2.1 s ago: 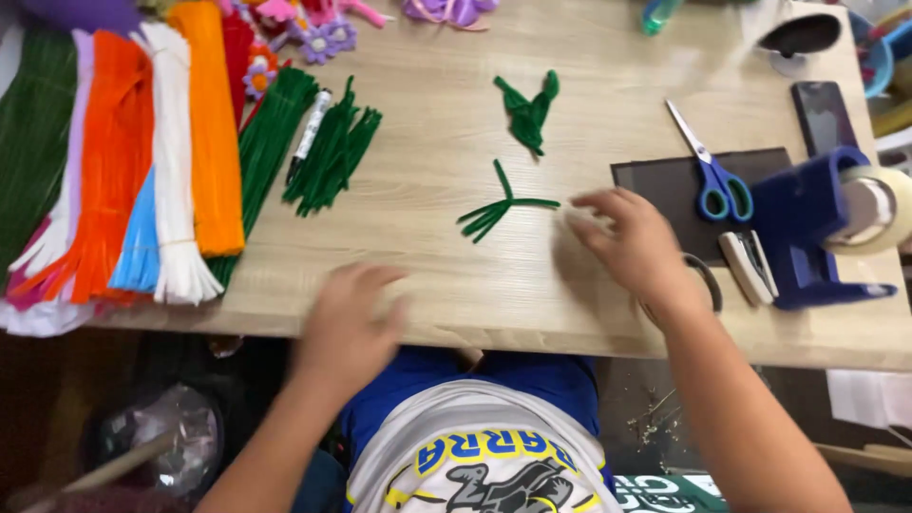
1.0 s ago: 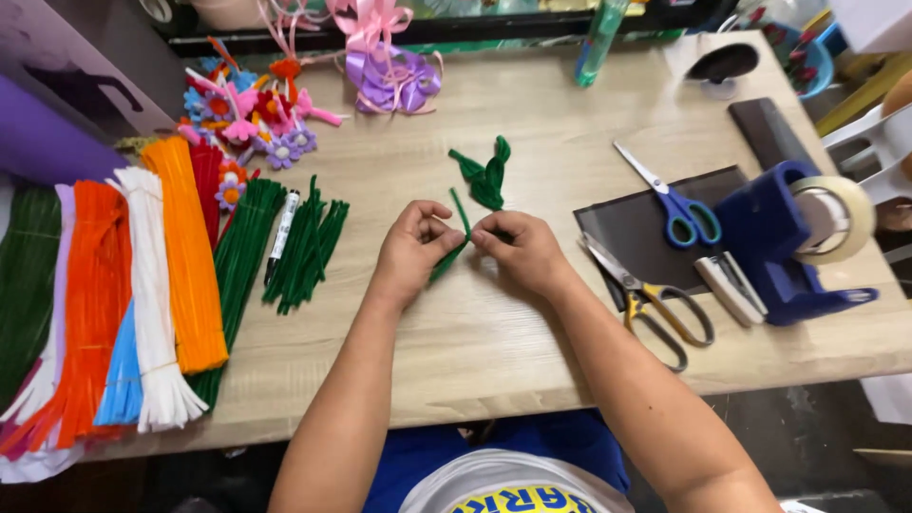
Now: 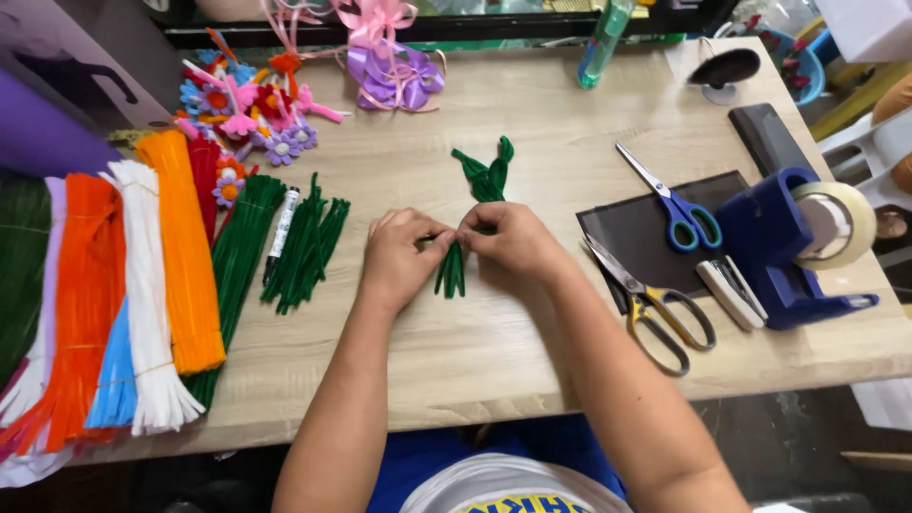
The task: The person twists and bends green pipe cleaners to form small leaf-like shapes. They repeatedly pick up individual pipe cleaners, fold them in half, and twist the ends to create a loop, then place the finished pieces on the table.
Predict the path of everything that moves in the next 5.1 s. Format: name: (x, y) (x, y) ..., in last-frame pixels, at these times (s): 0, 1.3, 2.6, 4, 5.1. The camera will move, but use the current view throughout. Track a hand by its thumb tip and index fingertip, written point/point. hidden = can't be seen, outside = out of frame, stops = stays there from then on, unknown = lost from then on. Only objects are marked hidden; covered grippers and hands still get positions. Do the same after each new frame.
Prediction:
green pipe cleaner leaf piece: (453, 264) (451, 242) (446, 236) (443, 223) (414, 232)
left hand: (453, 237)/(451, 232) (438, 223)/(439, 221) (438, 217)/(436, 213) (429, 210)/(429, 206) (435, 215)/(474, 224)
right hand: (461, 239)/(462, 237) (457, 225)/(458, 224) (456, 230)/(452, 230) (444, 233)/(444, 254) (420, 261)/(424, 285)

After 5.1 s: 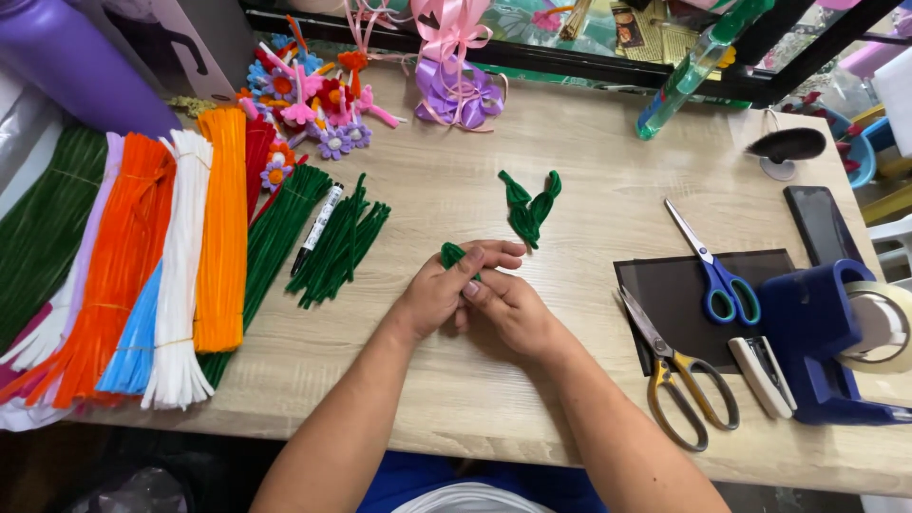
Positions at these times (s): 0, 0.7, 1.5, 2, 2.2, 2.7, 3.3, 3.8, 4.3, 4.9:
green pipe cleaner leaf piece: (455, 258) (495, 244) (491, 237) (483, 239) (484, 239) (484, 239) (485, 238) (481, 235) (478, 236) (486, 233)
left hand: (481, 246)/(517, 261) (464, 259)/(516, 260) (479, 257)/(519, 246) (466, 243)/(514, 242) (465, 240)/(511, 240) (466, 238)/(512, 239) (463, 238)/(511, 239) (463, 240)/(506, 227) (461, 243)/(501, 223) (462, 240)/(511, 239)
right hand: (454, 288)/(452, 311) (497, 264)/(481, 276) (496, 259)/(485, 272) (500, 255)/(488, 262) (499, 256)/(488, 259) (498, 256)/(494, 256) (497, 260)/(495, 264) (488, 266)/(507, 245) (478, 263)/(500, 245) (492, 258)/(487, 276)

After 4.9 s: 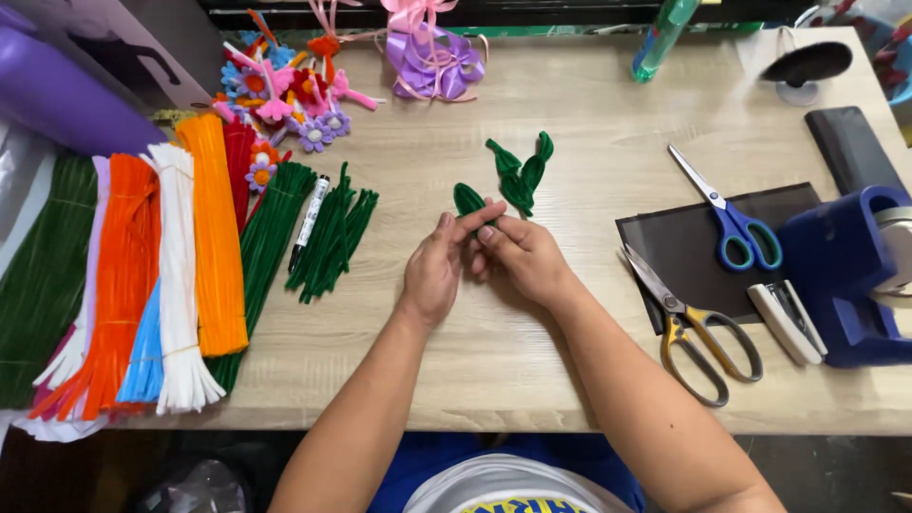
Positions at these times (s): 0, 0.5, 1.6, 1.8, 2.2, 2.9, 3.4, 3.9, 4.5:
green pipe cleaner leaf piece: (472, 205) (466, 203) (458, 203) (461, 203) (466, 204) (460, 206) (464, 203) (458, 202) (451, 225)
left hand: (445, 216)/(498, 208) (447, 220)/(495, 203) (449, 222)/(480, 192) (451, 223)/(480, 191) (451, 220)/(488, 198) (444, 220)/(484, 195) (454, 223)/(487, 193) (449, 222)/(485, 192) (440, 217)/(434, 189)
right hand: (482, 230)/(479, 249) (480, 226)/(476, 234) (477, 226)/(488, 218) (474, 228)/(489, 212) (481, 228)/(476, 241) (474, 235)/(493, 207) (484, 227)/(495, 211) (480, 226)/(490, 219) (472, 236)/(475, 227)

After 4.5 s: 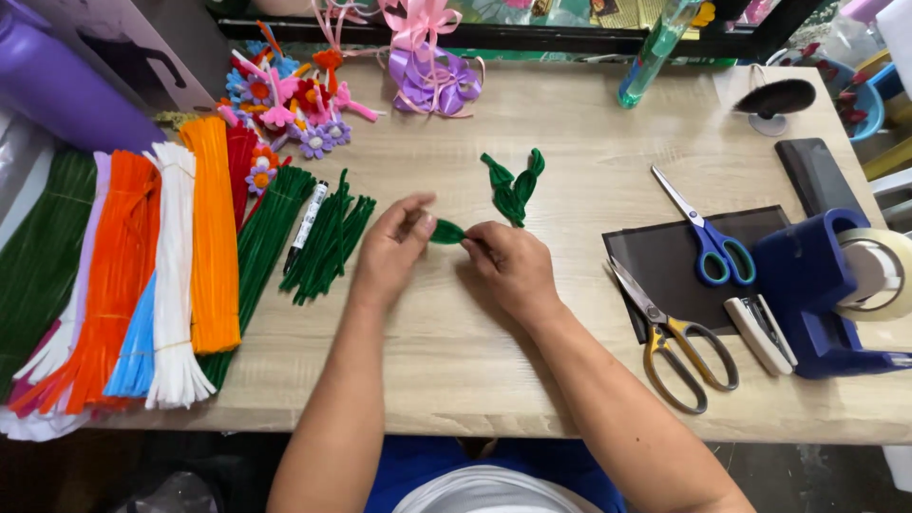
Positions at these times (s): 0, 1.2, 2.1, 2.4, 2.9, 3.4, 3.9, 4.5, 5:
green pipe cleaner leaf piece: (446, 232) (427, 257) (449, 245) (459, 240) (456, 238) (456, 239) (458, 235) (449, 249) (449, 254)
left hand: (436, 224)/(431, 197) (443, 257)/(447, 262) (452, 246)/(451, 248) (456, 245)/(452, 247) (457, 241)/(459, 241) (459, 240)/(463, 248) (457, 239)/(461, 245) (456, 246)/(462, 254) (458, 256)/(459, 262)
right hand: (466, 244)/(469, 235) (462, 260)/(455, 251) (474, 245)/(474, 239) (475, 245)/(479, 242) (480, 238)/(482, 231) (483, 237)/(486, 231) (474, 242)/(483, 235) (475, 251)/(468, 240) (471, 256)/(472, 247)

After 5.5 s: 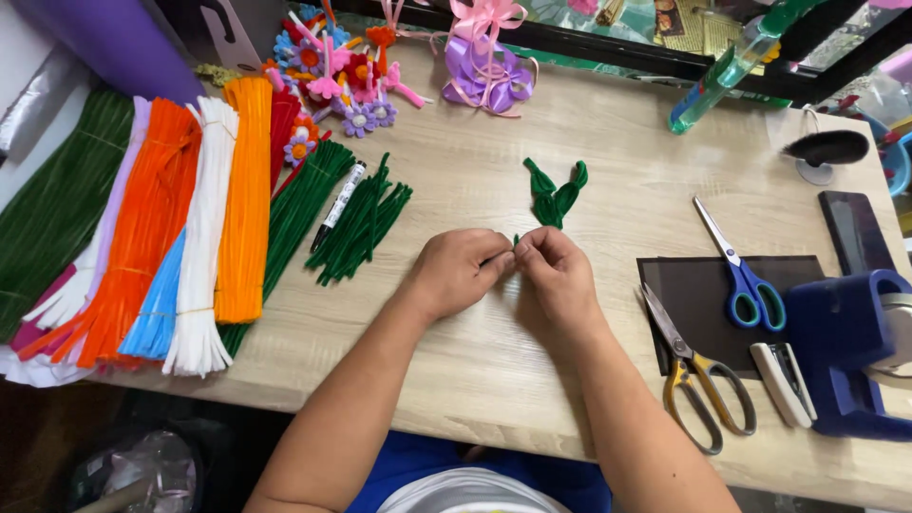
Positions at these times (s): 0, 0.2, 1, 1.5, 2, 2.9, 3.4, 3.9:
green pipe cleaner leaf piece: (513, 244) (491, 244) (491, 262) (505, 256) (492, 256) (479, 256) stops
left hand: (509, 258)/(508, 264) (503, 250)/(505, 258) (507, 264)/(502, 269) (499, 255)/(500, 266) (494, 253)/(491, 264) (496, 260)/(495, 271) (511, 270)/(502, 273) (491, 253)/(492, 265)
right hand: (520, 249)/(518, 246) (516, 248)/(514, 235) (512, 275)/(512, 270) (509, 271)/(511, 258) (502, 261)/(500, 251) (506, 259)/(508, 255) (518, 258)/(517, 260) (501, 262)/(502, 249)

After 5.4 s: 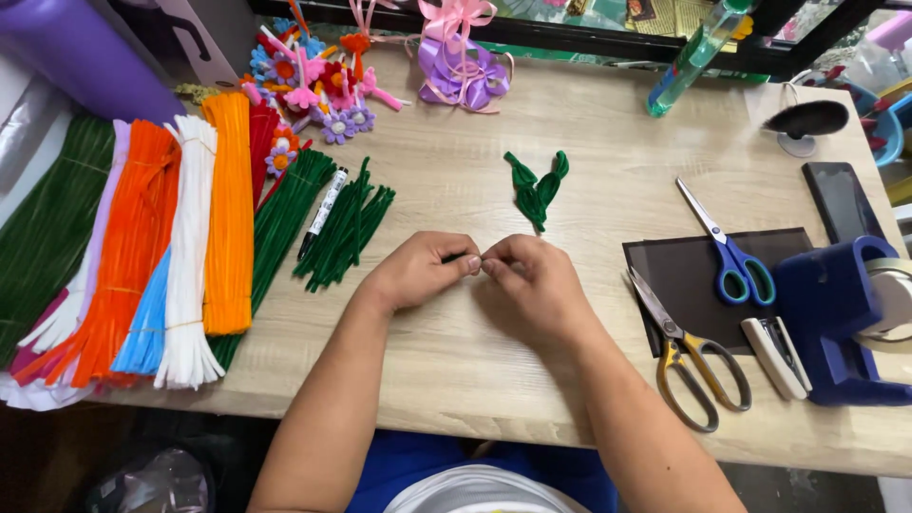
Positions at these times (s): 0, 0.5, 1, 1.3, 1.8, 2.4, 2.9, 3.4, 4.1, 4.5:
green pipe cleaner leaf piece: (462, 258) (469, 268) (469, 245) (473, 237) (470, 243) (484, 231) (491, 238) (496, 245) (491, 248) (489, 249)
left hand: (479, 261)/(479, 269) (481, 276)/(480, 279) (481, 230)/(483, 219) (509, 248)/(524, 222) (497, 239)/(513, 216) (474, 221)/(492, 191) (485, 232)/(481, 220) (490, 240)/(486, 232) (485, 242)/(494, 218) (486, 239)/(491, 229)
right hand: (487, 267)/(487, 263) (497, 276)/(501, 290) (478, 266)/(476, 271) (492, 255)/(488, 264) (487, 258)/(489, 271) (493, 247)/(487, 258) (496, 241)/(494, 238) (497, 244)/(497, 245) stops

